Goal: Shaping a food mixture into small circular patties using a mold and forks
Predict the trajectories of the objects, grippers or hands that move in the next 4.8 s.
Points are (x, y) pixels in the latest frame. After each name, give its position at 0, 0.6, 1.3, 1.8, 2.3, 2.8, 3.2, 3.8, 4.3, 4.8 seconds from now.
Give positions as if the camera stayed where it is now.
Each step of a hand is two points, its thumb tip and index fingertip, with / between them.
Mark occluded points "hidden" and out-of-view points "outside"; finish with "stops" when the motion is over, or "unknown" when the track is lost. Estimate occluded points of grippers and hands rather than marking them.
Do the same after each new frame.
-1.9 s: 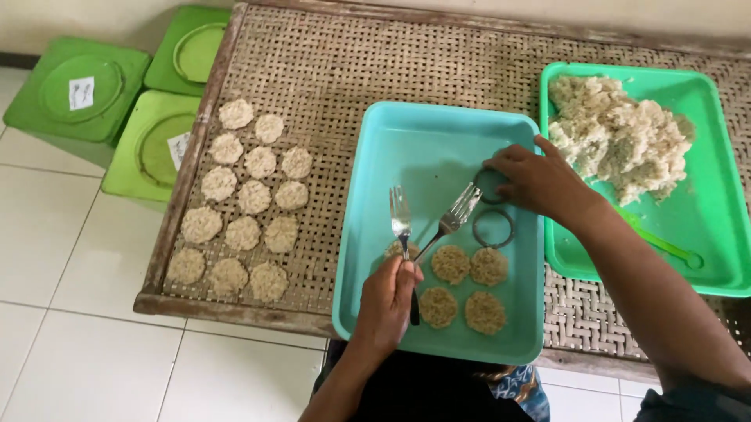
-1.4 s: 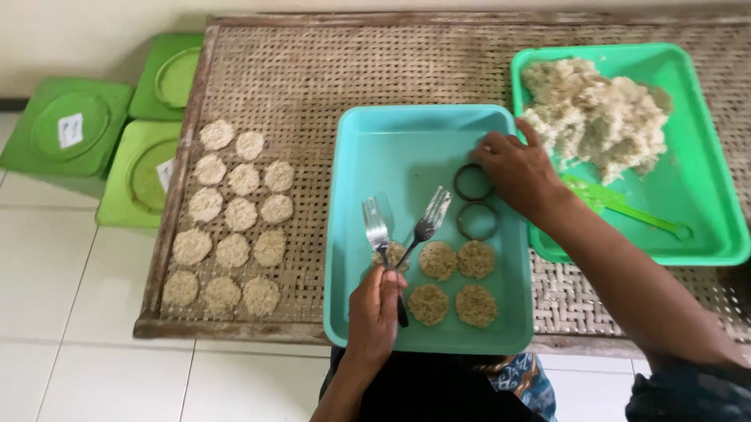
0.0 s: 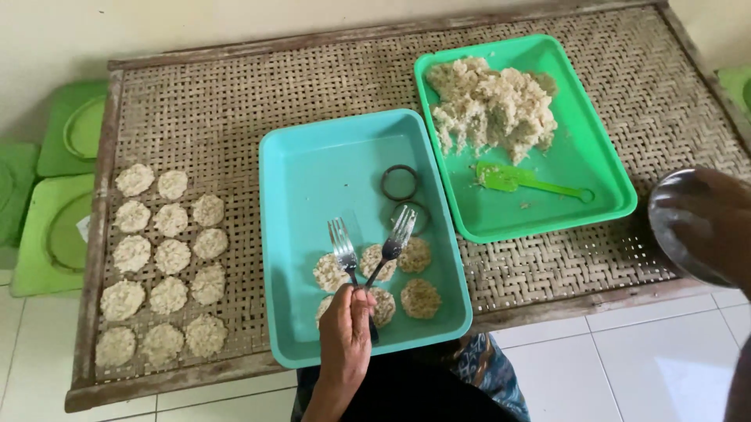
metal fork: (377, 271) (373, 275) (376, 273) (378, 272) (376, 272) (375, 271) (374, 271) (375, 270) (362, 266) (364, 268)
green plastic spatula: (530, 183) (533, 195) (482, 102) (477, 120) (517, 148) (518, 171) (497, 148) (501, 146) (487, 181) (455, 200)
scoop of rice mixture: hidden hidden hidden hidden (453, 146) (453, 146) (445, 132) (450, 120) (418, 179) (402, 213)
right hand: (672, 217)/(656, 185) (550, 207)/(550, 195) (496, 118)/(488, 93) (484, 125)/(466, 106) (529, 162)/(501, 143) (529, 179)/(519, 167) (499, 152)/(489, 138) (503, 156)/(495, 138) (499, 186)/(487, 173) (475, 203)/(457, 199)

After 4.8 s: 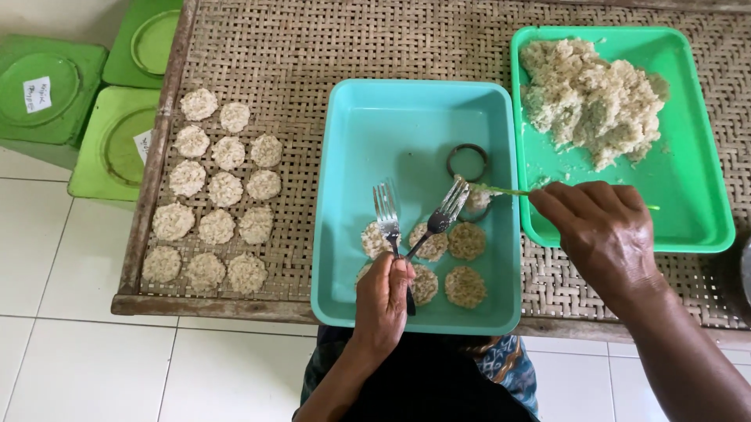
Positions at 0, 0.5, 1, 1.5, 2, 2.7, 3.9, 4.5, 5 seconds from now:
metal fork: (395, 247) (394, 248) (395, 249) (393, 248) (378, 216) (375, 220) (413, 214) (422, 212) (413, 213)
metal fork: (420, 243) (420, 243) (420, 244) (415, 239) (394, 216) (389, 221) (427, 219) (432, 220) (425, 219)
green plastic spatula: (535, 195) (532, 197) (541, 192) (541, 195) (532, 194) (544, 179) (554, 192) (548, 204) (545, 206)
left hand: (403, 264)/(408, 277) (403, 264)/(408, 277) (404, 265)/(408, 278) (404, 263)/(405, 274) (377, 237)/(375, 244) (373, 239)/(369, 244) (406, 239)/(399, 239) (415, 234)/(407, 239) (408, 236)/(400, 245)
right hand: (556, 203)/(537, 194) (542, 208)/(522, 196) (562, 191)/(541, 190) (560, 192)/(544, 193) (561, 197)/(532, 188) (569, 169)/(551, 171) (573, 189)/(553, 178) (564, 203)/(549, 188) (559, 203)/(547, 191)

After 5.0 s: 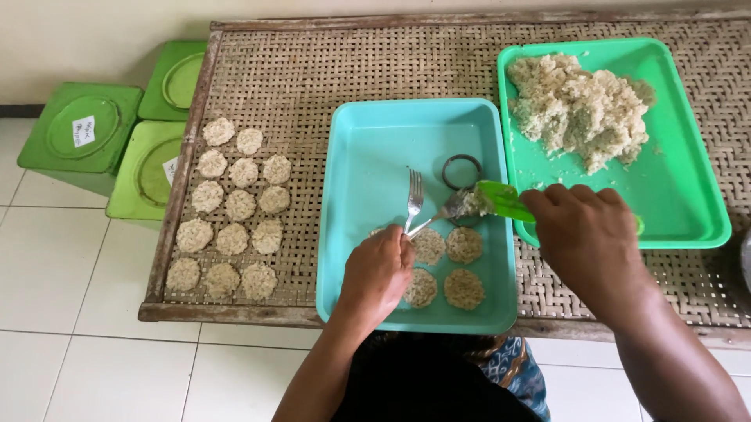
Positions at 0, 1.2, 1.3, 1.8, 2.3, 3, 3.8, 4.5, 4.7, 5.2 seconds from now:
metal fork: (410, 222) (412, 229) (411, 229) (400, 226) (409, 186) (422, 182) (414, 181) (411, 198) (408, 203) (420, 213)
metal fork: (421, 226) (426, 232) (426, 233) (418, 225) (421, 190) (429, 189) (426, 184) (424, 193) (422, 199) (431, 196)
green plastic spatula: (533, 209) (573, 138) (574, 142) (575, 165) (527, 168) (514, 165) (523, 169) (600, 171) (607, 202) (604, 201)
scoop of rice mixture: hidden hidden hidden (523, 143) (471, 160) (460, 153) (461, 157) (458, 161) stops
left hand: (405, 243)/(399, 252) (408, 253)/(403, 260) (407, 252)/(402, 257) (399, 243)/(396, 252) (407, 206)/(402, 211) (415, 200)/(413, 210) (414, 198)/(411, 208) (410, 208)/(409, 221) (411, 212)/(410, 230) (422, 214)/(426, 223)
right hand: (546, 205)/(534, 194) (578, 146)/(573, 128) (581, 147)/(572, 131) (577, 174)/(570, 158) (536, 164)/(522, 154) (534, 170)/(513, 160) (539, 165)/(528, 165) (612, 181)/(607, 166) (620, 203)/(620, 184) (438, 251)/(414, 252)

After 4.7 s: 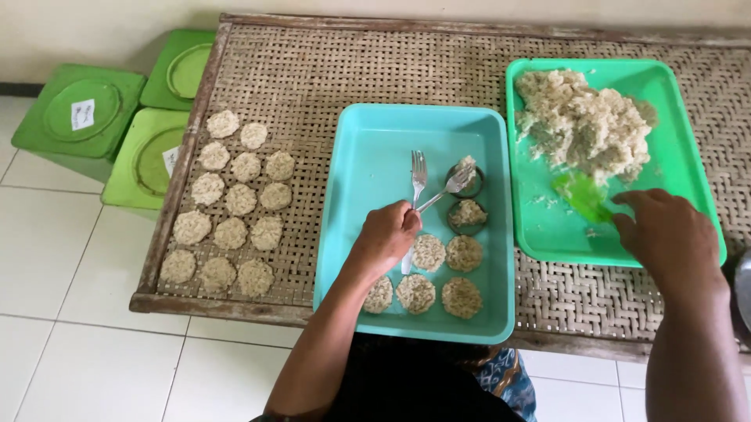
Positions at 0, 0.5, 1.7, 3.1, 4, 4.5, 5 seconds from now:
metal fork: (414, 206) (427, 217) (545, 228) (487, 188) (522, 189) (509, 219) (514, 220)
metal fork: (428, 203) (437, 201) (425, 229) (398, 209) (420, 198) (423, 223) (427, 218)
left hand: (417, 215)/(415, 233) (428, 219)/(431, 227) (410, 243)/(415, 229) (390, 217)/(392, 208) (412, 209)/(413, 201) (413, 239)/(416, 228) (422, 227)/(424, 217)
right hand: (623, 217)/(624, 198) (444, 255)/(420, 255) (589, 259)/(593, 249) (502, 198)/(489, 197) (543, 214)/(531, 209) (530, 228)/(515, 231) (531, 226)/(516, 230)

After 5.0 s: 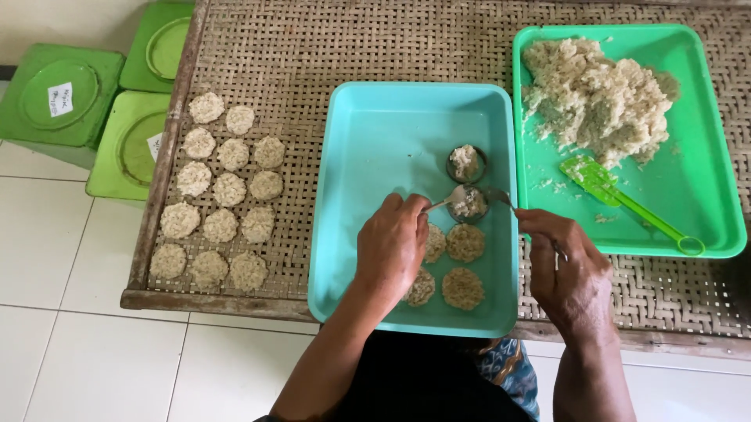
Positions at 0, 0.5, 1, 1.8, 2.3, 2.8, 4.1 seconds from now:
metal fork: (520, 216) (516, 213) (515, 214) (513, 215) (525, 228) (519, 224) (503, 215)
metal fork: (426, 210) (424, 210) (423, 209) (424, 213) (428, 226) (424, 233) (418, 215)
left hand: (421, 220)/(424, 209) (418, 221)/(420, 211) (416, 217)/(417, 211) (416, 221)/(417, 215) (419, 238)/(421, 227) (415, 243)/(418, 232) (408, 225)/(409, 218)
right hand: (539, 223)/(521, 226) (534, 224)/(522, 225) (534, 232)/(526, 225) (533, 234)/(520, 223) (548, 243)/(537, 233) (538, 242)/(530, 229) (524, 230)/(516, 221)

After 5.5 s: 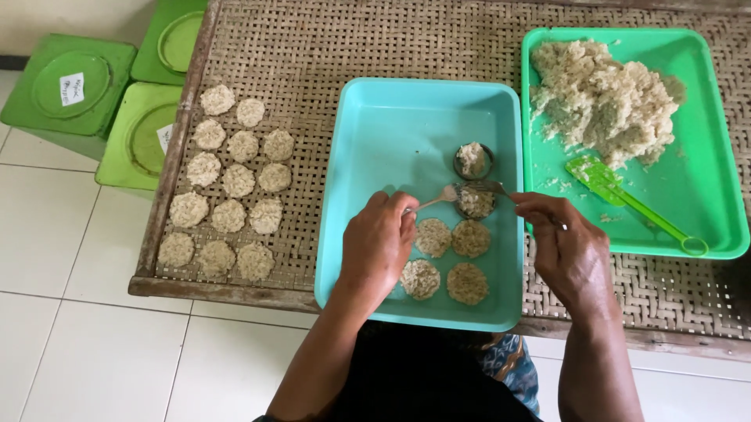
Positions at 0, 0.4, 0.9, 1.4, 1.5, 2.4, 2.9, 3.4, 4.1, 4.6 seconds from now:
metal fork: (516, 200) (526, 208) (524, 208) (521, 207) (525, 207) (531, 216) (515, 215) (514, 218) (513, 207) (524, 209)
right hand: (540, 216)/(527, 207) (551, 219)/(541, 214) (549, 223)/(538, 212) (545, 223)/(534, 212) (548, 221)/(538, 212) (559, 234)/(549, 224) (544, 232)/(533, 224) (539, 233)/(531, 224) (530, 220)/(523, 214) (548, 225)/(538, 216)

